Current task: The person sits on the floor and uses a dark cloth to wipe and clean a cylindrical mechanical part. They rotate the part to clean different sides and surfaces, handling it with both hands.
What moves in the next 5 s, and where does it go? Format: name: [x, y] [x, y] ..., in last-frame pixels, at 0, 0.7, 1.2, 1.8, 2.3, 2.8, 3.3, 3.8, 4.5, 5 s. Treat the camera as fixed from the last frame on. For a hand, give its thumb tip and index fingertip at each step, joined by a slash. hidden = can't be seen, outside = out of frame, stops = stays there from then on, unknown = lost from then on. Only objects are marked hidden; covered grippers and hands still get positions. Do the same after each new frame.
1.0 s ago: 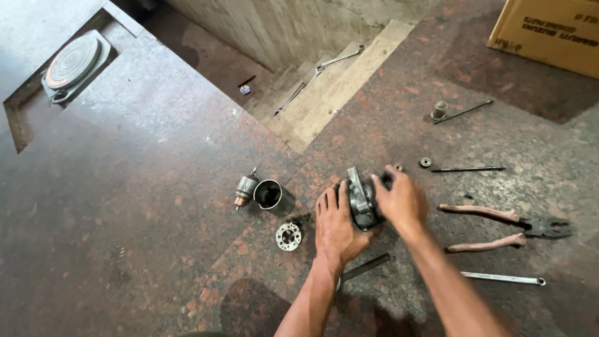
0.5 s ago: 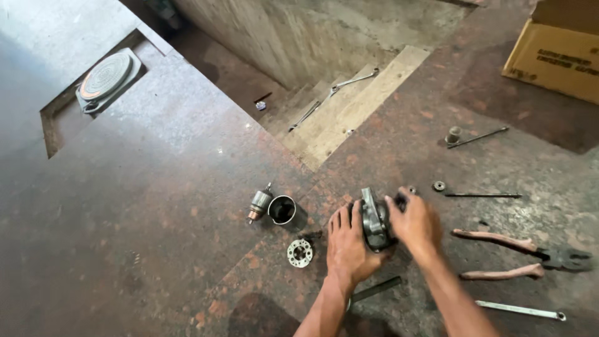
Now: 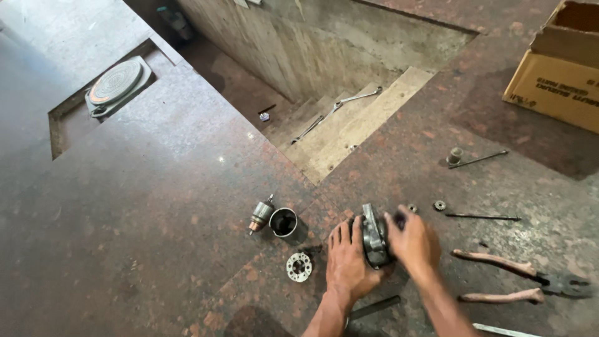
grey metal starter motor housing: [371, 240] [367, 240] [370, 238] [362, 235] [367, 232] [367, 231] [366, 229] [370, 234] [380, 220] [383, 223]
small dark cloth: [399, 219] [397, 217] [398, 217] [387, 221] [393, 219] [389, 212] [394, 212] [397, 215] [434, 240] [394, 223]
left hand: [390, 268]/[355, 217] [384, 270]/[353, 218] [389, 265]/[353, 218] [383, 265]/[351, 213] [386, 263]/[355, 211] [385, 258]/[354, 207] [389, 256]/[354, 207] [387, 260]/[360, 210] [397, 263]/[358, 198] [404, 257]/[359, 201]
right hand: [383, 220]/[398, 210] [385, 216]/[398, 206] [384, 219]/[397, 210] [379, 217]/[391, 208] [382, 215]/[395, 206] [379, 211]/[391, 203] [382, 207]/[395, 196] [387, 213]/[401, 205] [435, 218]/[428, 220] [393, 226]/[394, 212]

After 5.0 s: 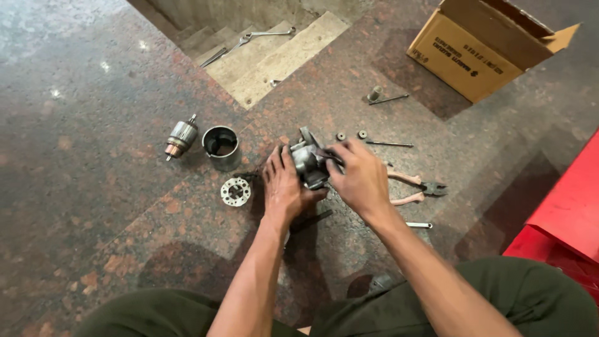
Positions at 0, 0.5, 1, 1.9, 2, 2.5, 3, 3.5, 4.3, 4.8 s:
small dark cloth: [328, 157] [317, 166] [311, 162] [316, 172] [307, 163] [306, 154] [303, 159] [307, 151] [305, 154] [309, 146]
left hand: [325, 191]/[283, 144] [324, 185]/[282, 148] [327, 189]/[282, 150] [323, 189]/[283, 153] [326, 195]/[286, 156] [321, 189]/[284, 152] [323, 193]/[282, 152] [320, 183]/[286, 150] [316, 173]/[282, 147] [325, 179]/[287, 143]
right hand: [328, 161]/[329, 148] [327, 184]/[321, 154] [317, 174]/[316, 157] [321, 179]/[321, 168] [316, 173]/[316, 158] [310, 168]/[310, 143] [305, 162]/[304, 132] [310, 164]/[311, 136] [310, 163]/[310, 145] [311, 157]/[310, 132]

